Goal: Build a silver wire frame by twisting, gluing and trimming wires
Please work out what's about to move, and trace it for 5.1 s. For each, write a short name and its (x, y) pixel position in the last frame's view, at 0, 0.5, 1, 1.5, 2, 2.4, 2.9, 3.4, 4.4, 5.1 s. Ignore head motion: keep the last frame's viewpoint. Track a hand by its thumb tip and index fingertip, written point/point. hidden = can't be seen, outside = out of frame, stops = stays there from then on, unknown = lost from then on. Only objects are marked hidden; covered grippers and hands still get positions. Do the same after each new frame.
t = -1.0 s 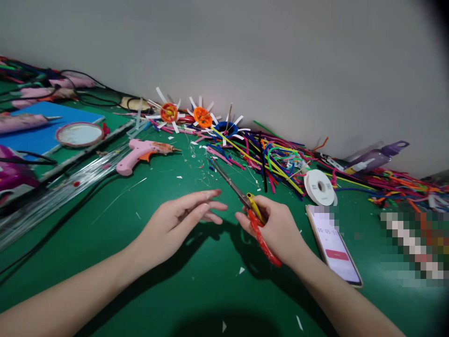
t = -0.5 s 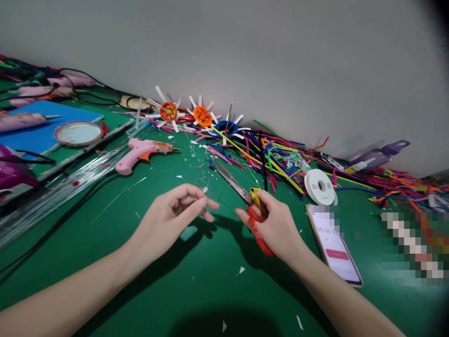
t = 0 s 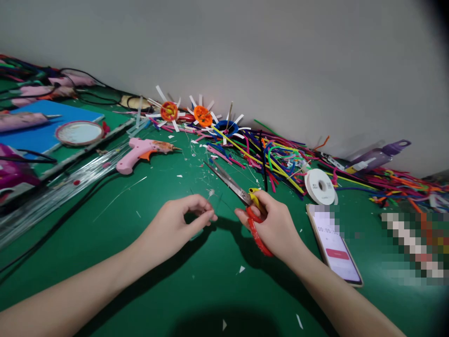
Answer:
scissors with red and yellow handles: (246, 198) (246, 199) (250, 197) (278, 238) (264, 235) (256, 231) (250, 233) (246, 239) (263, 248) (272, 181)
thin silver wire frame: (213, 209) (210, 214) (208, 212) (208, 207) (209, 207) (208, 208) (207, 208) (205, 198) (215, 177) (216, 195)
left hand: (215, 214)/(213, 218) (211, 223)/(211, 228) (212, 221)/(208, 229) (209, 221)/(207, 228) (212, 222)/(209, 230) (210, 224)/(211, 230) (211, 224)/(208, 232) (199, 197)/(193, 205) (196, 186)/(199, 189) (206, 199)/(206, 205)
right hand: (238, 213)/(251, 212) (237, 213)/(250, 212) (241, 210)/(256, 201) (288, 261)/(313, 257) (282, 259)/(300, 257) (273, 252)/(293, 255) (273, 255)/(285, 253) (265, 258)/(275, 257) (290, 267)/(291, 267) (255, 187)/(260, 193)

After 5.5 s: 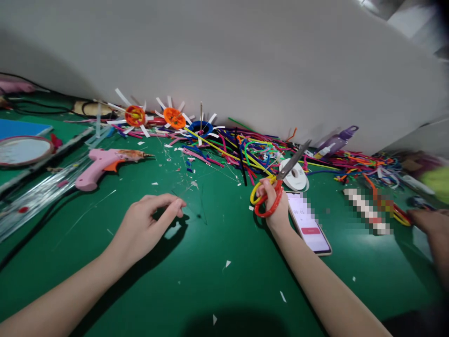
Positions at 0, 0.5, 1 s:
scissors with red and yellow handles: (279, 178) (298, 175) (299, 176)
right hand: (267, 180)/(262, 183) (289, 177)/(277, 185) (290, 176)/(279, 182)

